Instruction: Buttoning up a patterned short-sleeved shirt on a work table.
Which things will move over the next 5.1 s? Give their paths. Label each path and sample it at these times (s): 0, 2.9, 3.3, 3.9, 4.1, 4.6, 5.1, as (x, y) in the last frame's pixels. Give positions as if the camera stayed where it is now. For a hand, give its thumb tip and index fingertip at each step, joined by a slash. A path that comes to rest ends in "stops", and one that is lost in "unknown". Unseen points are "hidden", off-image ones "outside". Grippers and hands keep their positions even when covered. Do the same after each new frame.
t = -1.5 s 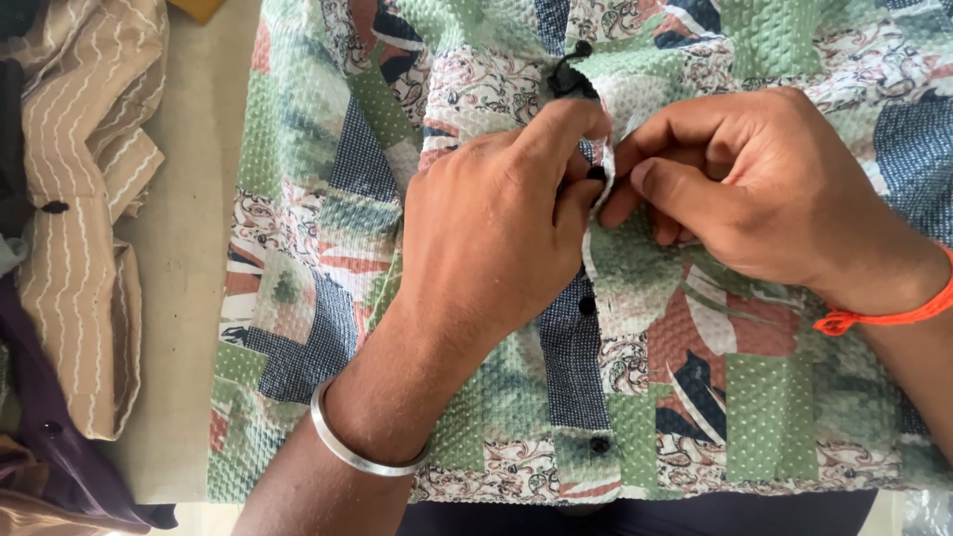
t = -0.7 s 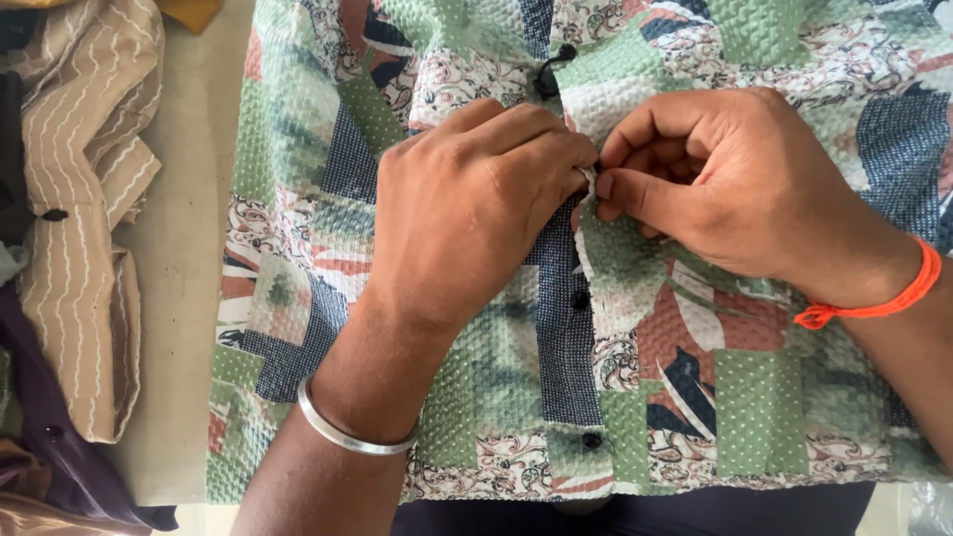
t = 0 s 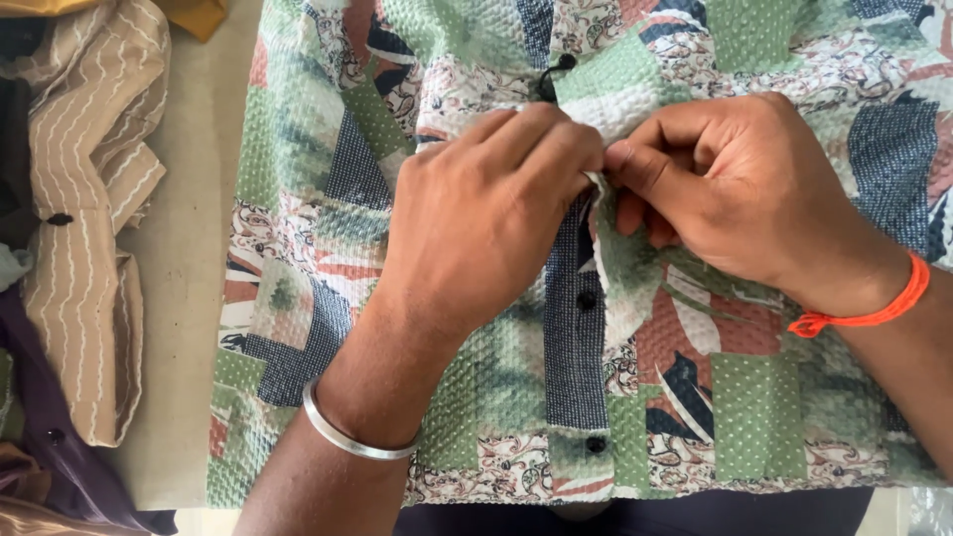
green patchwork-patterned shirt: (593, 283) hidden (568, 197) (607, 212) (595, 223) (617, 232) (602, 229)

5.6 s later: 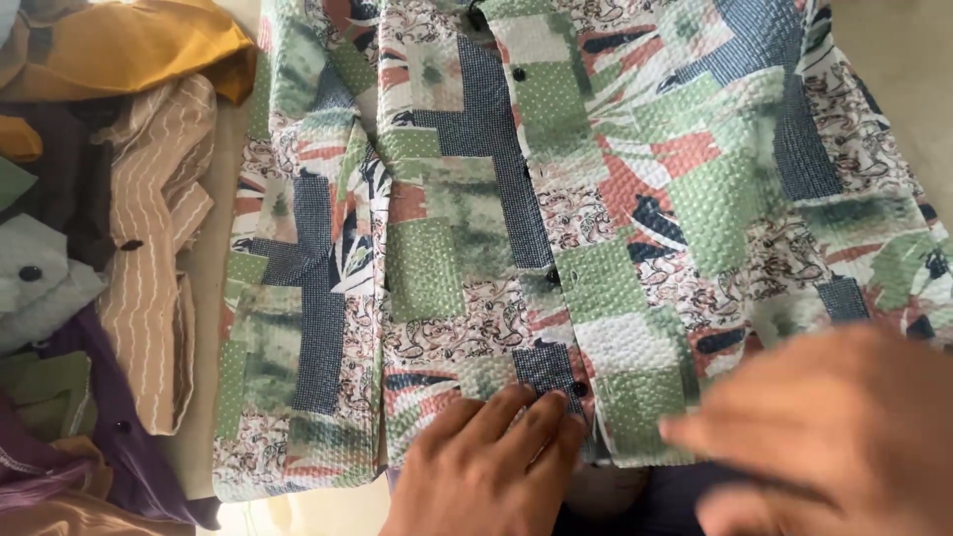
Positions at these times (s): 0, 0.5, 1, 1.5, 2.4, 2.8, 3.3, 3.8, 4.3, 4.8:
green patchwork-patterned shirt: (566, 238) (538, 237) (520, 225) (513, 226) (497, 250) (497, 256) stops
left hand: (560, 446)/(565, 414) (474, 164)/(464, 169) (475, 153)/(483, 149) (490, 165)/(498, 158) (489, 156)/(484, 150) (491, 169)/(482, 165) (495, 164)/(493, 145) (498, 164)/(493, 149) (501, 152)/(493, 141) (494, 152)/(488, 137)
right hand: (726, 495)/(681, 418) (493, 151)/(562, 158) (510, 206)/(567, 171) (528, 162)/(549, 170) (567, 171)/(543, 158) (552, 149)/(550, 156) (538, 153)/(533, 165) (530, 153)/(532, 166) (529, 154)/(526, 157) (535, 157)/(523, 154)

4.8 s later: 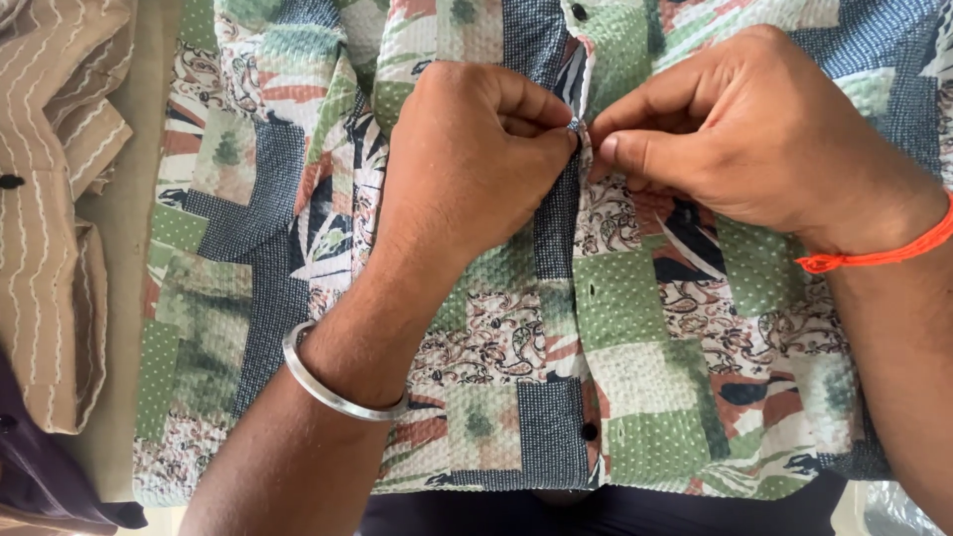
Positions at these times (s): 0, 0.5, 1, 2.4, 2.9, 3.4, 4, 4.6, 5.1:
green patchwork-patterned shirt: (554, 256) (552, 256) (556, 257) (552, 253) (543, 234) (536, 220) (558, 206) (554, 215) (558, 220)
left hand: (567, 136)/(558, 119) (573, 116)/(568, 115) (565, 140)/(554, 126) (531, 92)/(503, 11) unknown
right hand: (612, 148)/(594, 142) (583, 145)/(599, 130) (598, 153)/(591, 135) (602, 147)/outside unknown

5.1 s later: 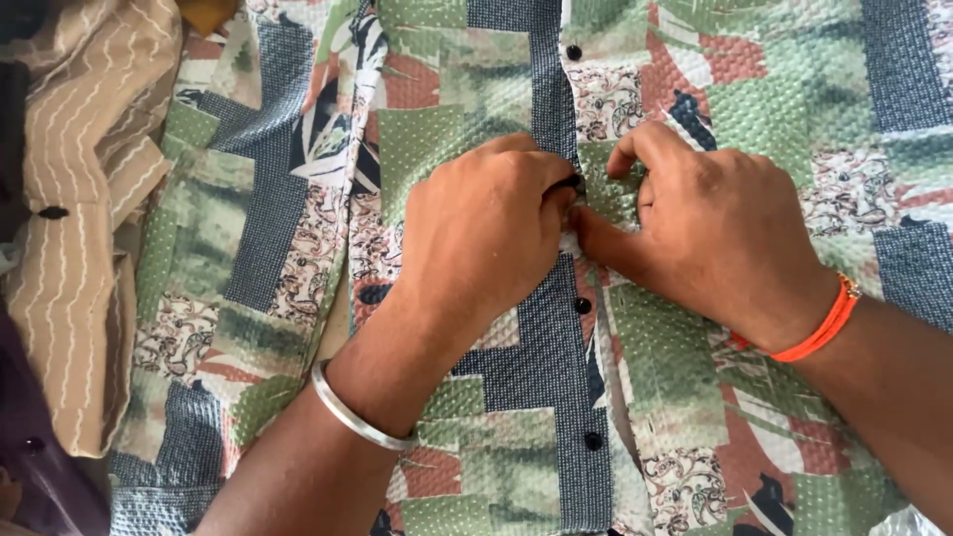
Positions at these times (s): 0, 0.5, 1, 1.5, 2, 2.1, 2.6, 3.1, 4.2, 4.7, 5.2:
left hand: (559, 192)/(565, 184) (567, 197)/(569, 183) (572, 189)/(567, 175) (587, 175)/(582, 163) (586, 166)/(583, 158) (588, 168)/(586, 159) (591, 170)/(597, 156) (596, 181)/(616, 113) (596, 168)/(580, 150) (606, 185)/(592, 155) (588, 155)/(582, 143)
right hand: (577, 219)/(628, 174) (631, 167)/(630, 154) (623, 175)/(629, 166) (634, 168)/(635, 164) (623, 180)/(618, 172) (622, 178)/(617, 170) (625, 176)/(613, 172) (625, 188)/(620, 172) (618, 206)/(619, 176) (646, 170)/(624, 136) (621, 181)/(620, 148)

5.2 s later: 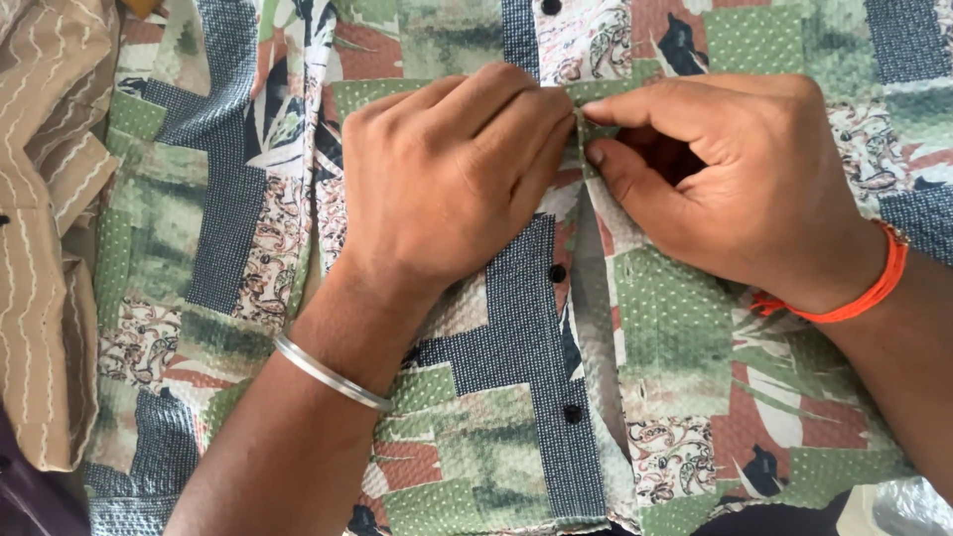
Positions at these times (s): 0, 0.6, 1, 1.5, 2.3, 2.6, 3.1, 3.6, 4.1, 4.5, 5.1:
green patchwork-patterned shirt: (542, 241) (548, 248) (545, 247) (544, 246) (555, 246) (560, 219) (584, 172) (588, 148) (588, 141) (595, 145) (589, 149)
left hand: (561, 122)/(552, 109) (536, 177)/(526, 166) (546, 171)/(524, 164) (541, 178)/(527, 159) (524, 105)/outside (540, 52)/outside (551, 78)/outside (604, 223)/(597, 185) (606, 252)/(600, 232) (602, 263)/(605, 240) (595, 254)/(594, 244)
right hand: (600, 150)/(597, 112) (588, 194)/(592, 175) (578, 197)/(562, 144) (577, 204)/(558, 166) (596, 137)/(608, 7) (609, 77)/outside (622, 95)/outside (614, 97)/outside (623, 294)/(676, 261) (620, 299)/(670, 265) (661, 259)/(669, 255)

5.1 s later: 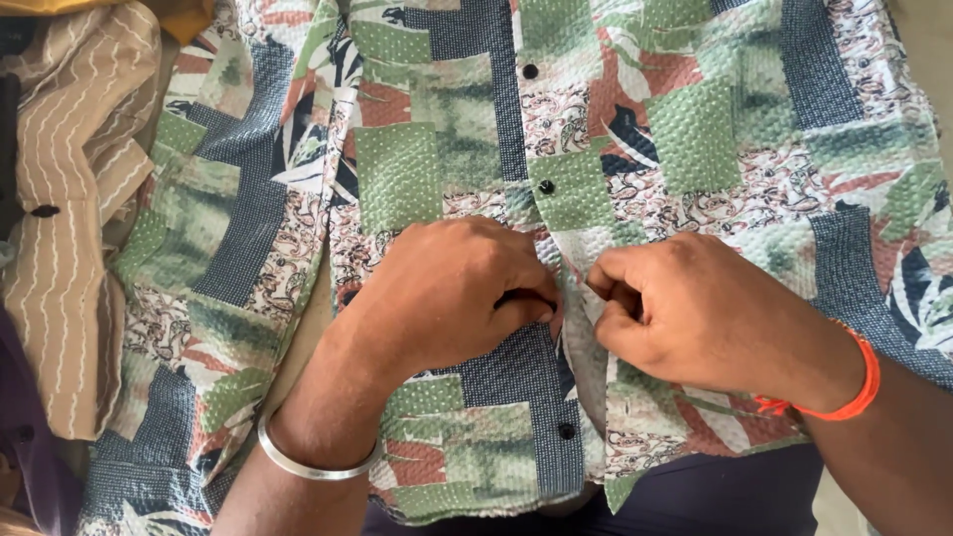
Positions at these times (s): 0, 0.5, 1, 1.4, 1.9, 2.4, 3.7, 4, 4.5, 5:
left hand: (541, 314)/(541, 304) (549, 322)/(543, 309) (561, 322)/(536, 310) (569, 319)/(565, 302) (570, 317)/(580, 264) (569, 321)/(561, 296) (548, 309)/(552, 289) (560, 309)/(550, 292) (564, 336)/(534, 328) (569, 313)/(537, 315)
right hand: (606, 317)/(616, 311) (600, 313)/(604, 320) (599, 314)/(605, 320) (595, 320)/(598, 319) (588, 321)/(591, 323) (583, 330)/(594, 330) (577, 347)/(603, 312) (577, 336)/(603, 303) (605, 314)/(605, 307) (595, 307)/(602, 312)

